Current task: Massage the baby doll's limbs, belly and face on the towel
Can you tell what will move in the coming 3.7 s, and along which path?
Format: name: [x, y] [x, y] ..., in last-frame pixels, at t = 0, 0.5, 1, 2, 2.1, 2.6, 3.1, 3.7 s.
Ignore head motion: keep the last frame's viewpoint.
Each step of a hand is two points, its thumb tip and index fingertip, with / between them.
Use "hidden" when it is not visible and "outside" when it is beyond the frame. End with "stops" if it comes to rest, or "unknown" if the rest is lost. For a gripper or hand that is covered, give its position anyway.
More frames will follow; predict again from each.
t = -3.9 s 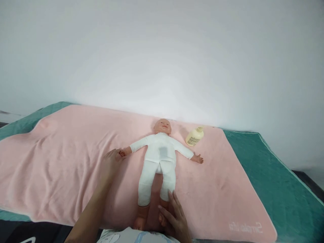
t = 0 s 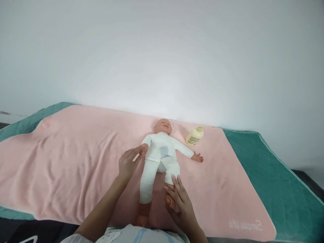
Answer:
left hand: [142, 153]/[142, 148] [125, 153]/[124, 154] unknown
right hand: [169, 200]/[165, 187] [168, 214]/[162, 204] [173, 208]/[167, 196] [173, 182]/[175, 165] [173, 188]/[176, 170] [167, 214]/[163, 204] [171, 207]/[168, 196] [170, 181]/[171, 168]

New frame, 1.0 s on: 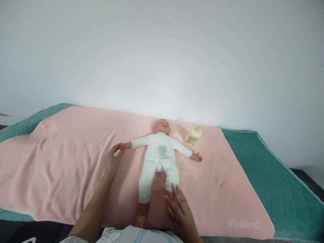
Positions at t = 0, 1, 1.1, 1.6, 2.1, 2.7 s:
right hand: [172, 207]/[166, 195] [171, 181]/[173, 164] [172, 187]/[175, 169] [166, 214]/[162, 203] [170, 206]/[167, 195] [168, 180]/[169, 167]

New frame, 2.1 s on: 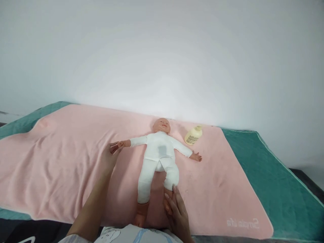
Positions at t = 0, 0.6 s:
right hand: [169, 205]/[167, 194] [168, 180]/[169, 167]

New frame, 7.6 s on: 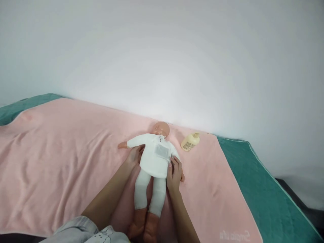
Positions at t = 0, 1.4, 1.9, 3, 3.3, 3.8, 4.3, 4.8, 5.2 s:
left hand: [144, 141]/[147, 142] [154, 169]/[158, 165] [154, 166]/[158, 163] [156, 164]/[159, 159] [157, 149]/[160, 150] [159, 146]/[158, 148] [160, 147]/[161, 145] [159, 147]/[160, 142] [160, 147]/[161, 142]
right hand: [171, 163]/[170, 156] [165, 172]/[160, 167] [164, 171]/[160, 165] [163, 167]/[161, 160] [169, 151]/[165, 148] [163, 146]/[160, 147] [163, 147]/[160, 144] stops

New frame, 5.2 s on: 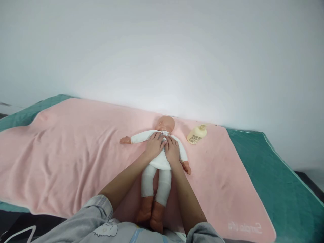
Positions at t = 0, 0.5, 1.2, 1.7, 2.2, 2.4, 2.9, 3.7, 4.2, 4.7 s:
left hand: [166, 141]/[166, 136] [155, 150]/[160, 152] [156, 159]/[158, 163] [157, 158]/[160, 160] [156, 157]/[161, 156] [157, 157]/[161, 156] [158, 157]/[162, 153] [164, 141]/[164, 141] [163, 142]/[165, 137] [164, 142]/[165, 135]
right hand: [167, 141]/[165, 135] [174, 158]/[169, 152] [170, 166]/[163, 163] [169, 161]/[163, 160] [169, 161]/[164, 158] [169, 160]/[163, 158] [168, 160]/[165, 154] [167, 139]/[164, 141] [167, 141]/[165, 137] [167, 141]/[164, 136]

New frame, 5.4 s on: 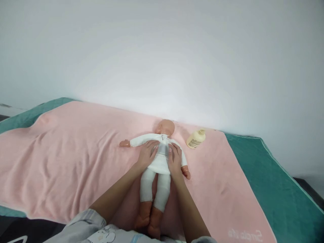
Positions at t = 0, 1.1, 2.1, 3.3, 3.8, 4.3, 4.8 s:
left hand: [158, 147]/[161, 143] [152, 163]/[158, 164] [155, 163]/[159, 161] [159, 145]/[159, 150] [164, 144]/[164, 145] [164, 145]/[166, 143] [164, 144]/[165, 140]
right hand: [171, 150]/[168, 144] [168, 169]/[162, 165] [168, 166]/[163, 161] [171, 150]/[167, 146] [167, 144]/[164, 146] [166, 144]/[163, 142] [166, 145]/[164, 139]

